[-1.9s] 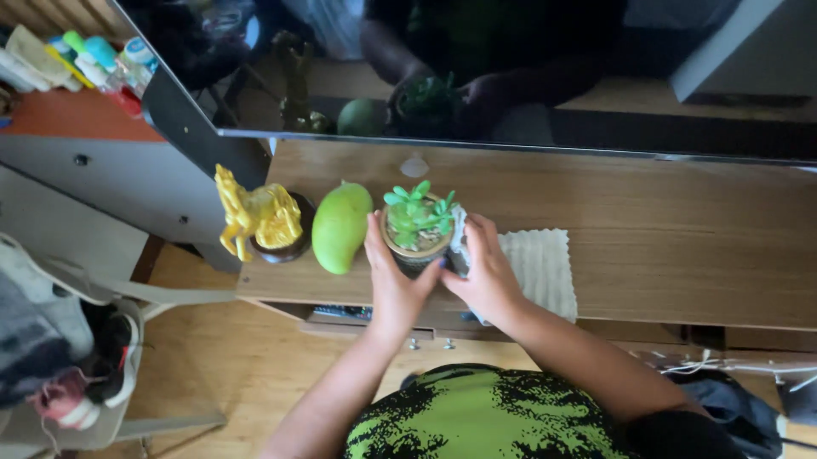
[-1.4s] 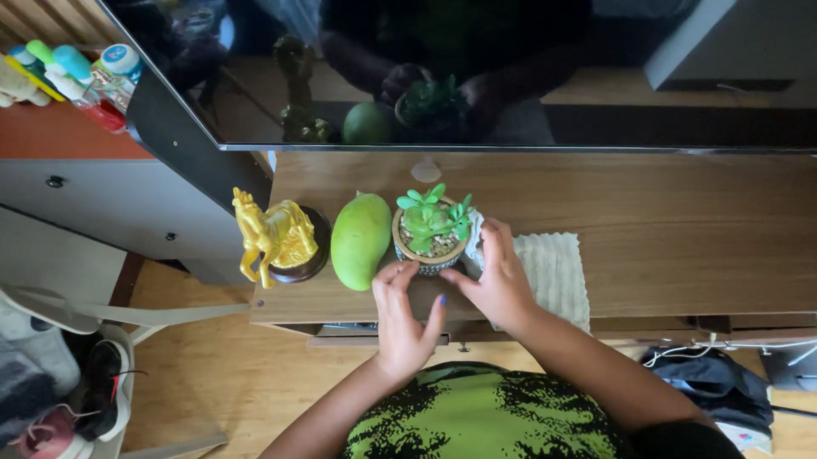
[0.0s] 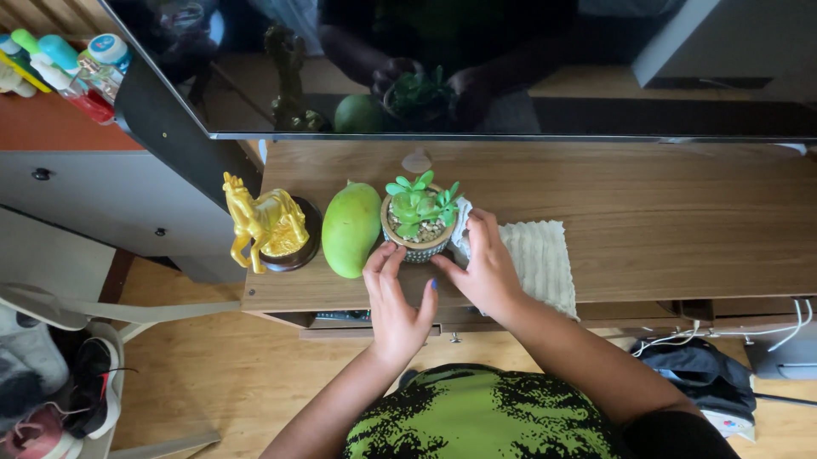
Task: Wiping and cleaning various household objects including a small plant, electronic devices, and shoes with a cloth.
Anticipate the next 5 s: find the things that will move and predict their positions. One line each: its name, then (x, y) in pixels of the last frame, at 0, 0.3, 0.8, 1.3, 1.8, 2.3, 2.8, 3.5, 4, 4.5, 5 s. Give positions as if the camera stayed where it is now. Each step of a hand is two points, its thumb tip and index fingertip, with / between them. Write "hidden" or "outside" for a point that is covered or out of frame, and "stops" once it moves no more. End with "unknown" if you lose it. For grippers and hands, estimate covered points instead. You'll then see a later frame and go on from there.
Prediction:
small succulent in patterned pot: (419, 222) (418, 221) (418, 220) (396, 235) stops
white cleaning cloth: (530, 264) (530, 263) (529, 263) (533, 266) (551, 295) (633, 298) (692, 277) (659, 290) (709, 283) (698, 240) (610, 264)
left hand: (433, 280)/(405, 249) (435, 279)/(406, 249) (434, 280)/(406, 250) (432, 282)/(404, 253) (519, 318)/(498, 254) (633, 276)/(615, 262) (706, 223)/(679, 220) (619, 320)/(626, 295) (715, 348)/(741, 332) (662, 218)/(680, 197) (629, 357)/(642, 330)
right hand: (429, 260)/(461, 221) (427, 260)/(460, 223) (426, 260)/(459, 225) (445, 255)/(470, 219) (562, 283)/(536, 262) (672, 289)/(659, 274) (753, 236)/(757, 207) (722, 294)/(707, 292) (728, 313)/(750, 312) (704, 183)/(707, 175) (679, 317)/(652, 286)

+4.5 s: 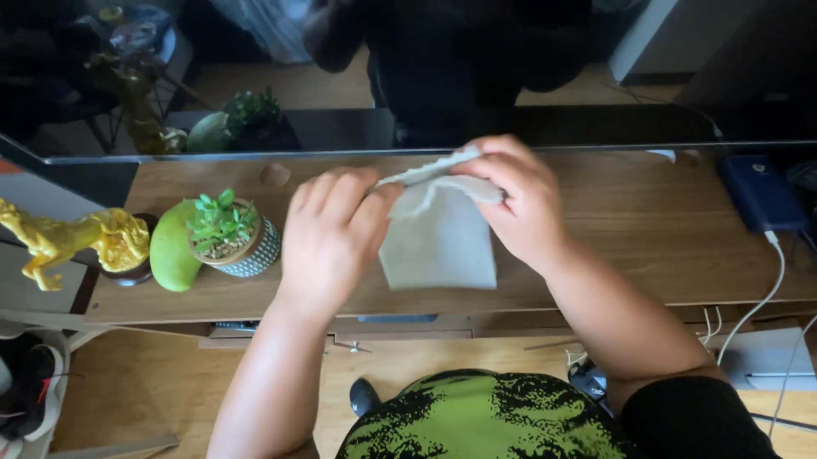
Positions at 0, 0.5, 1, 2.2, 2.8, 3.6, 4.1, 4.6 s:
white cleaning cloth: (437, 227) (417, 253) (406, 240) (426, 260) (483, 257) (791, 221) (760, 232) (739, 263)
blue power bank with white cable: (761, 194) (761, 194) (761, 194) (761, 194) (761, 194) (761, 194) (763, 182) (680, 192)
left hand: (389, 207)/(399, 188) (410, 334)/(414, 309) (421, 322)/(420, 293) (441, 326)/(427, 258) (454, 307)/(425, 243) (786, 268)/(764, 220) (764, 206)/(746, 182) (707, 197)/(675, 187)
right hand: (456, 178)/(452, 171) (495, 303)/(462, 274) (459, 298)/(439, 257) (438, 311)/(424, 251) (441, 281)/(428, 232) (797, 233)/(816, 214) (768, 247)/(781, 229) (753, 254)/(743, 236)

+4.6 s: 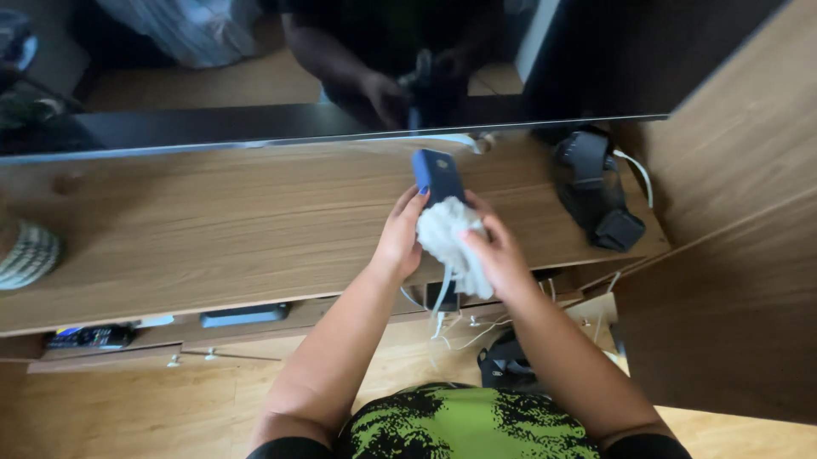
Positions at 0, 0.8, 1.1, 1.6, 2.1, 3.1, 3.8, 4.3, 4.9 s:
white cleaning cloth: (453, 242) (125, 208) (126, 212) (148, 193) (212, 236) (174, 196) (144, 275) (143, 264) (137, 276)
blue power bank with white cable: (439, 186) (203, 241) (202, 243) (218, 246) (221, 232) (256, 252) (242, 243) (253, 250) (265, 315)
left hand: (426, 187)/(424, 181) (131, 232)/(160, 217) (135, 232)/(153, 218) (139, 237)/(184, 214) (118, 235)/(134, 188) (180, 228)/(229, 233) (171, 228)/(226, 225) (175, 237)/(234, 241) (240, 310)/(249, 278)
right hand: (460, 234)/(457, 219) (141, 226)/(108, 203) (131, 236)/(106, 206) (149, 225)/(136, 182) (189, 231)/(208, 190) (189, 216)/(157, 190) (141, 300)/(113, 288) (136, 291)/(134, 281) (130, 270)/(144, 262)

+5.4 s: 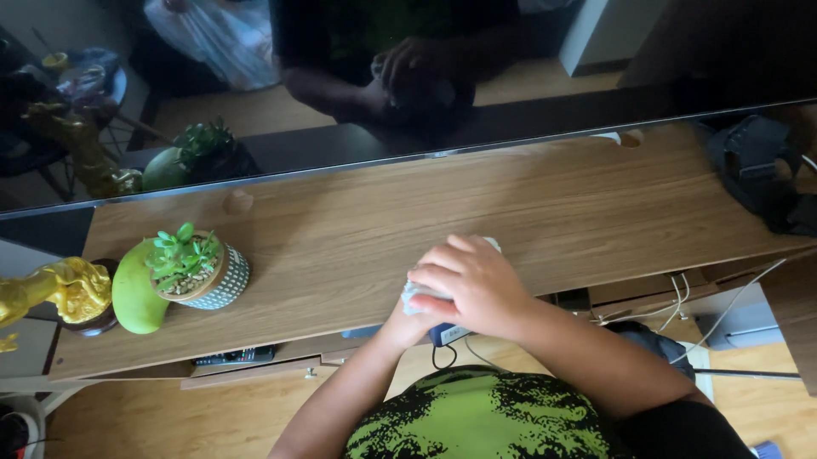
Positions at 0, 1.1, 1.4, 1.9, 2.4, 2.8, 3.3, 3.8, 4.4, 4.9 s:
white cleaning cloth: (417, 296) (433, 310) (395, 271) (393, 250) (402, 254) (458, 237) (498, 294) (626, 328) (605, 386) (621, 364)
blue power bank with white cable: (446, 329) (399, 262) (400, 284) (407, 286) (405, 278) (436, 273) (485, 320) (520, 317) (486, 378) (522, 361)
left hand: (461, 308)/(457, 284) (372, 254)/(371, 229) (360, 247)/(401, 230) (357, 251)/(394, 233) (361, 246)/(405, 234) (443, 284)/(415, 225) (514, 334)/(511, 285) (524, 324)/(501, 272) (471, 373)/(469, 335) (503, 358)/(493, 321)
right hand: (412, 294)/(417, 279) (443, 309)/(417, 292) (395, 283)/(384, 255) (385, 263)/(369, 214) (403, 274)/(394, 222) (441, 258)/(453, 222) (492, 304)/(481, 271) (641, 338)/(590, 265) (573, 395)/(576, 316) (606, 378)/(605, 327)

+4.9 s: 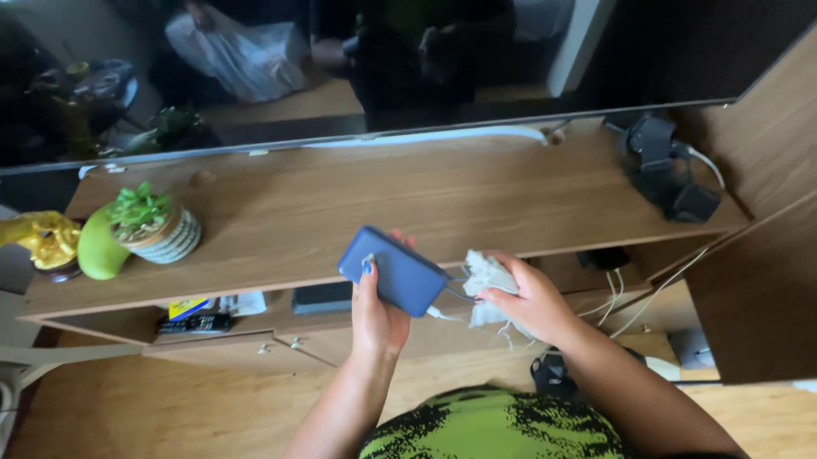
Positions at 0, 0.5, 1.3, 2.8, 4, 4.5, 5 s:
white cleaning cloth: (489, 287) (518, 278) (482, 276) (465, 284) (489, 288) (510, 284) (518, 314)
blue power bank with white cable: (392, 272) (461, 251) (472, 269) (429, 245) (443, 256) (442, 258) (481, 285)
left hand: (370, 264)/(373, 241) (446, 256)/(457, 245) (447, 242)/(483, 243) (388, 242)/(417, 228) (421, 230)/(400, 222) (423, 230)/(406, 223) (467, 275)/(450, 218)
right hand: (476, 299)/(478, 257) (489, 289)/(471, 271) (485, 282)/(478, 233) (456, 314)/(445, 242) (486, 293)/(473, 241) (496, 277)/(484, 232) (489, 250)/(472, 265)

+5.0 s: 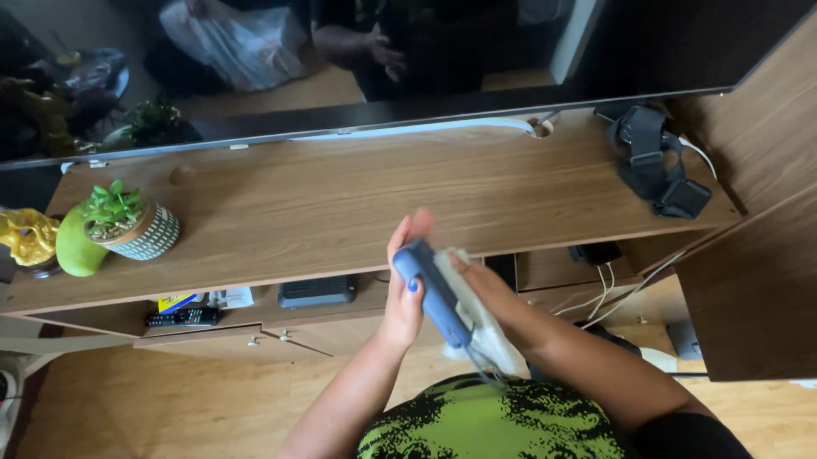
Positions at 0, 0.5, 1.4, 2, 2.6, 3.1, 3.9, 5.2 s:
white cleaning cloth: (477, 319) (454, 337) (466, 338) (447, 340) (458, 303) (464, 289) (449, 369) (655, 289)
blue power bank with white cable: (431, 292) (418, 281) (424, 303) (413, 295) (433, 260) (382, 266) (341, 295) (585, 223)
left hand: (414, 283)/(405, 222) (391, 269)/(397, 239) (379, 275)/(410, 252) (378, 271)/(413, 251) (452, 288)/(415, 230) (352, 258)/(379, 231) (315, 299)/(338, 263) (583, 210)/(574, 199)
right hand: (447, 254)/(435, 268) (420, 326)/(418, 267) (439, 289)/(425, 282) (415, 300)/(405, 272) (446, 254)/(444, 237) (467, 239)/(449, 239) (419, 376)/(394, 336) (629, 253)/(619, 242)

